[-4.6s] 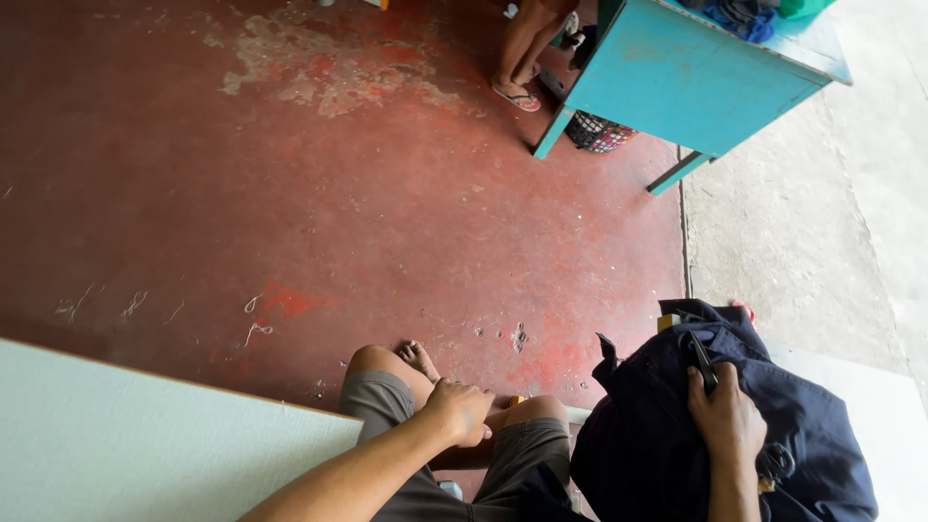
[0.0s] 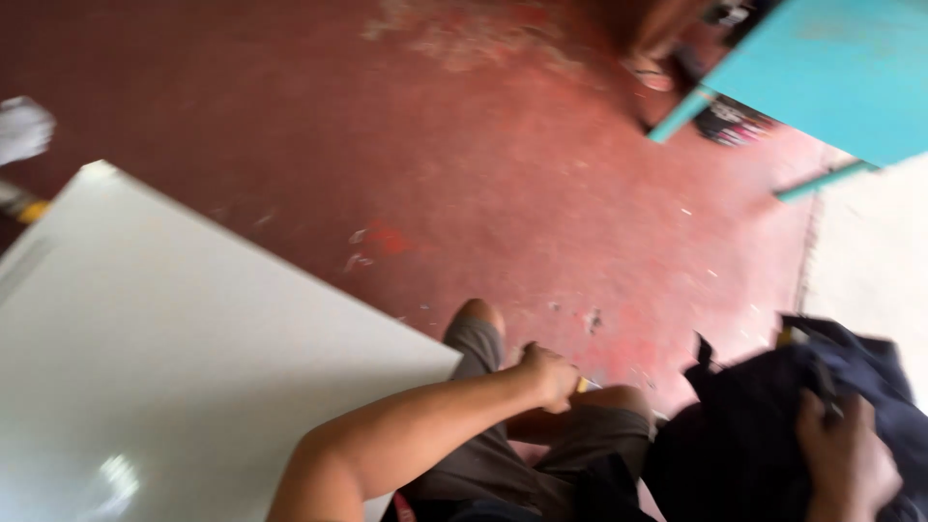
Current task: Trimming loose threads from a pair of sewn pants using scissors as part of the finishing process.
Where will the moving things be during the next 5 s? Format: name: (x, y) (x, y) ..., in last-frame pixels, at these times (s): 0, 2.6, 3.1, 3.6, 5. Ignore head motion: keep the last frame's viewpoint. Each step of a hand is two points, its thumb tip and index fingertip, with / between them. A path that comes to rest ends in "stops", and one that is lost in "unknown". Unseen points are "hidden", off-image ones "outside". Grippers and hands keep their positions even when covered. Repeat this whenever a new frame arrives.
left hand: (569, 407)/(569, 389) (565, 409)/(554, 398) (558, 400)/(549, 400) (567, 409)/(559, 393) (559, 406)/(553, 385)

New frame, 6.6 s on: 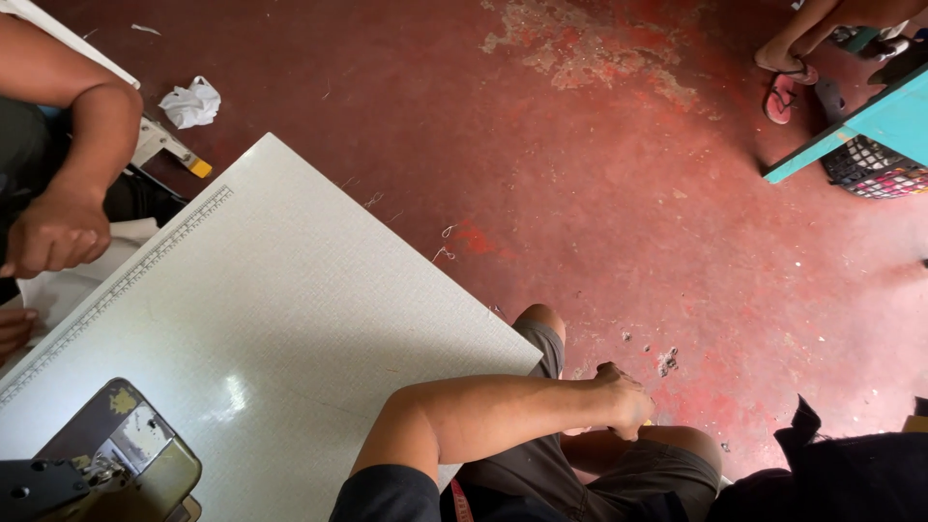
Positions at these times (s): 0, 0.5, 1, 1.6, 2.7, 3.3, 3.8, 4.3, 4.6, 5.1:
left hand: (633, 437)/(621, 422) (638, 443)/(628, 433) (627, 426)/(628, 408) stops

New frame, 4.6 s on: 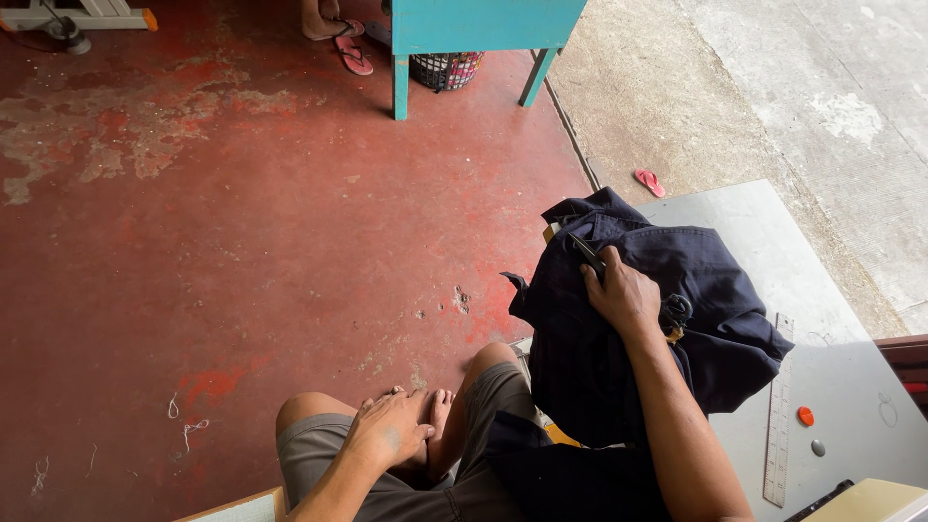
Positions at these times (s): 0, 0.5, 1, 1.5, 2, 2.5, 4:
small black thread snips (scissors): (587, 254) (588, 253) (587, 256) (561, 290) (522, 327) (576, 275) (574, 276)
left hand: (431, 428)/(423, 398) (431, 428)/(423, 398) (431, 424)/(423, 387) (426, 417)/(418, 385) (454, 410)/(436, 328) (474, 402)/(473, 321) (457, 447)/(453, 378)
right hand: (586, 268)/(606, 266) (585, 268)/(606, 266) (586, 270)/(607, 267) (561, 303)/(576, 285) (527, 348)/(544, 323) (571, 287)/(596, 278) (569, 284)/(594, 277)

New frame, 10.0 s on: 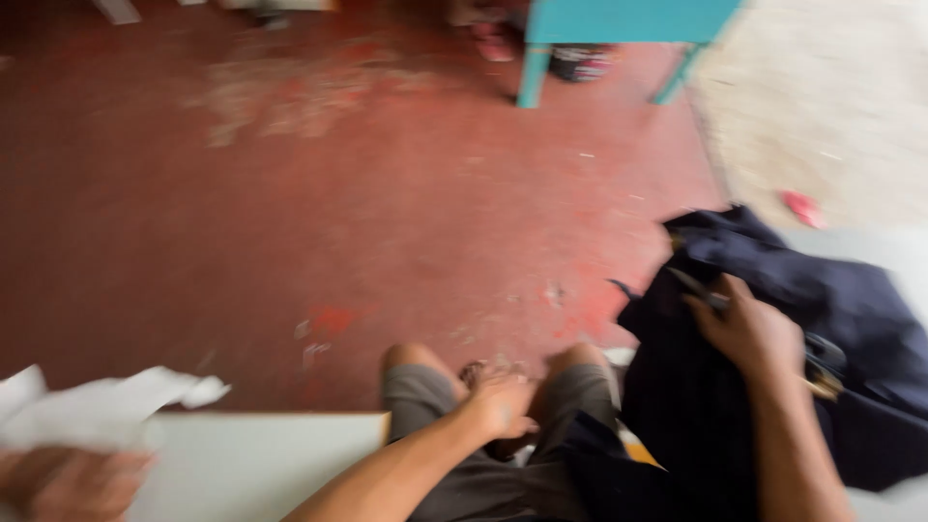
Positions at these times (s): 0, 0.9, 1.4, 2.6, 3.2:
small black thread snips (scissors): (700, 290) (721, 282) stops
right hand: (690, 303)/(719, 301) (706, 286)/(719, 291) stops

